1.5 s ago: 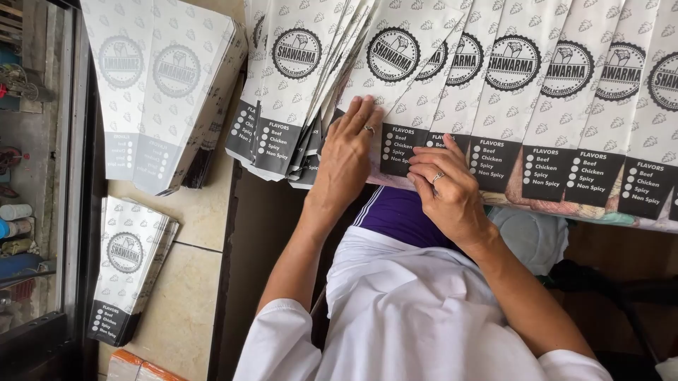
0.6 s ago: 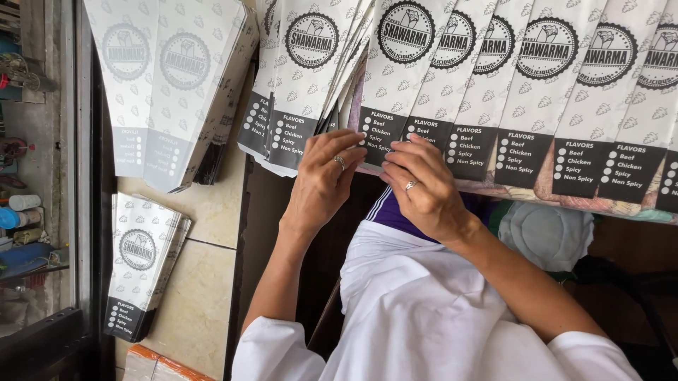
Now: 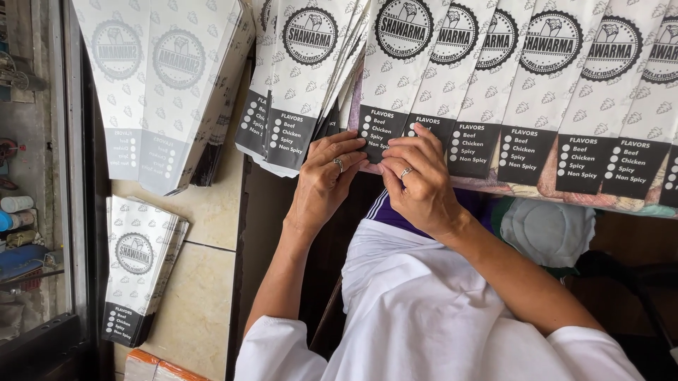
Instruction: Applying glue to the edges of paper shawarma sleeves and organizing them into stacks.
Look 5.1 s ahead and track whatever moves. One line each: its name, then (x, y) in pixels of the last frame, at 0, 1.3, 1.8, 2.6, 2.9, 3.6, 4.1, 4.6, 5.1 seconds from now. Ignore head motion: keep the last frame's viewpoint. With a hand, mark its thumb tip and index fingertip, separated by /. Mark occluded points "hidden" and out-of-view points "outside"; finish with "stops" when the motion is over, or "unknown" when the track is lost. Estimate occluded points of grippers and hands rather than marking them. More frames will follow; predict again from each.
left hand: (367, 160)/(366, 156) (482, 140)/(501, 137) outside outside outside outside outside outside outside
right hand: (378, 160)/(384, 163) outside outside outside outside outside outside outside outside

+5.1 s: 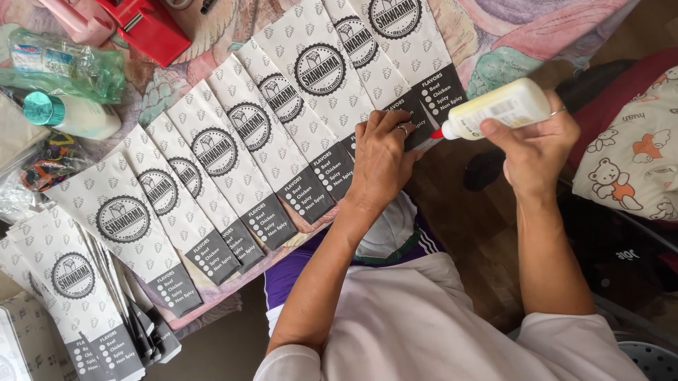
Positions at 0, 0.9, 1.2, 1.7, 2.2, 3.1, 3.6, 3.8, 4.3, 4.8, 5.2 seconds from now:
glue bottle with red nozzle: (497, 110) (498, 116) (492, 122) (491, 117) (514, 114) (429, 152) (426, 154) (425, 155) (438, 148) (386, 171) (405, 163)
left hand: (418, 157)/(410, 129) (426, 149)/(413, 129) (415, 141)/(412, 131) (394, 139)/(413, 130) (387, 149)/(415, 130) (390, 189)/(373, 159) (361, 162)/(374, 156) (352, 172)/(372, 156) (326, 181)/(328, 182) (352, 205)/(332, 185) (349, 195)/(331, 187)
right hand: (484, 122)/(514, 98) (486, 124)/(518, 101) (482, 130)/(512, 110) (481, 123)/(511, 103) (513, 116)/(541, 98) (423, 160)/(446, 138) (422, 162)/(445, 143) (421, 162)/(445, 143) (446, 149)/(465, 123) (389, 176)/(408, 153) (410, 167)/(433, 139)

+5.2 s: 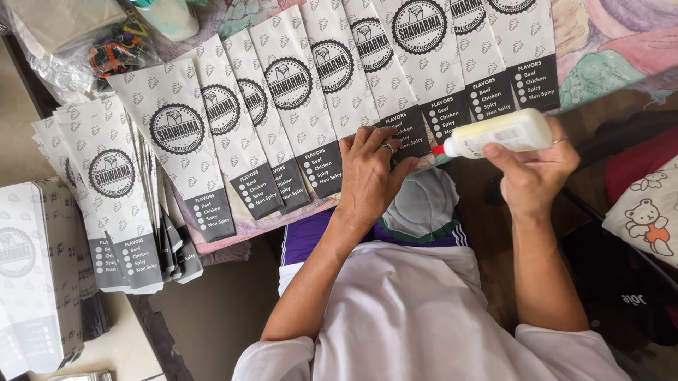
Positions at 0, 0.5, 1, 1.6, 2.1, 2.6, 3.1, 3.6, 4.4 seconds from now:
glue bottle with red nozzle: (498, 134) (460, 145) (506, 136) (417, 162) (451, 153) (443, 152) (441, 148) (362, 174) (368, 174)
left hand: (416, 159)/(400, 147) (385, 152)/(400, 147) (369, 148)/(375, 144) (379, 193)/(367, 169) (379, 174)/(369, 166) (357, 167)/(370, 168) (327, 180)/(328, 180) (336, 207)/(326, 182) (313, 182)/(326, 182)
right hand: (489, 145)/(521, 122) (450, 155)/(475, 138) (505, 144)/(531, 124) (407, 176)/(427, 156) (443, 160)/(467, 143) (434, 160)/(459, 139) (439, 156)/(463, 130) (353, 189)/(370, 166) (361, 187)/(378, 166)

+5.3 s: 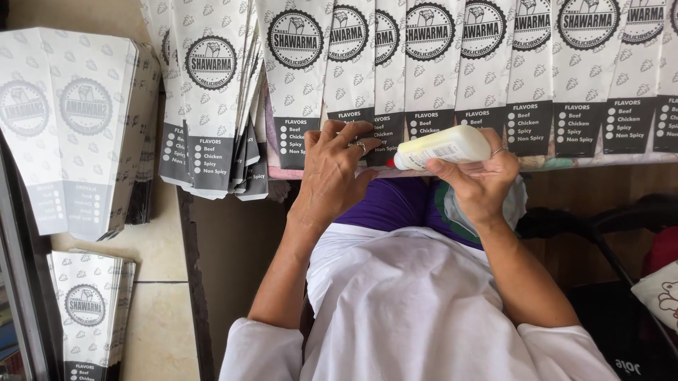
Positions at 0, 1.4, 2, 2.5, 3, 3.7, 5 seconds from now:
glue bottle with red nozzle: (442, 148) (434, 151) (410, 140) (379, 142) (398, 145) (460, 128) outside
left hand: (371, 177)/(377, 147) (358, 152)/(364, 148) (335, 164)/(334, 149) (337, 168)/(332, 148) (335, 156)/(334, 149) (317, 148)/(335, 145) unknown
right hand: (431, 160)/(456, 142) (423, 163)/(448, 146) (409, 154)/(433, 133) (375, 154)/(395, 133) (392, 157)/(415, 138) (462, 135)/(475, 111) outside

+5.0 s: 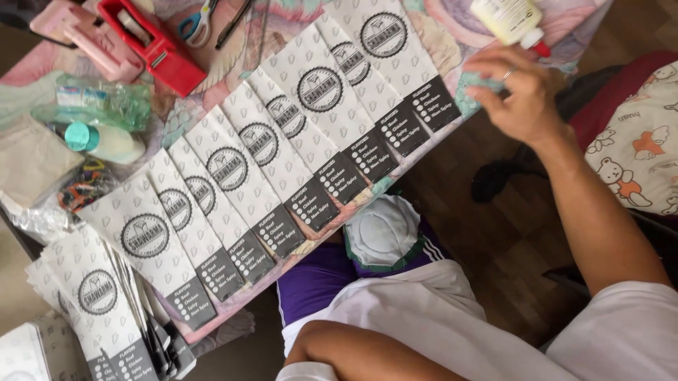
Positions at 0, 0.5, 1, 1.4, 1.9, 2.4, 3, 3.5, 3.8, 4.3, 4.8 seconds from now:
right hand: (465, 89)/(466, 68) (458, 119)/(451, 101) (465, 115)/(462, 114) (466, 112)/(464, 113) (461, 106)/(462, 109) (456, 107)/(472, 110) (453, 100)/(467, 95) (453, 102)/(463, 95) (459, 99)/(468, 92) (456, 99)/(468, 92) (452, 107)/(442, 102)

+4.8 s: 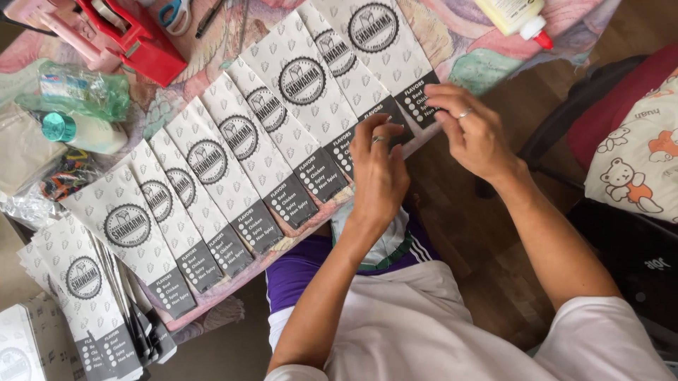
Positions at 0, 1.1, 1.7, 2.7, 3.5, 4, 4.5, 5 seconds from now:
printed paper shawarma sleeve: (387, 49) (410, 49) stops
left hand: (399, 148)/(400, 133) (396, 152)/(393, 156) (390, 151)/(380, 143) (394, 149)/(380, 141) (392, 158)/(383, 145) (360, 186)/(348, 174) (364, 183)/(360, 182) (358, 180)/(360, 182)
right hand: (438, 104)/(428, 97) (414, 136)/(413, 136) (398, 133)/(413, 121) (406, 121)/(414, 117) (404, 120)/(410, 118) (376, 163)/(370, 150) (379, 167)/(377, 166) (376, 162)/(377, 163)

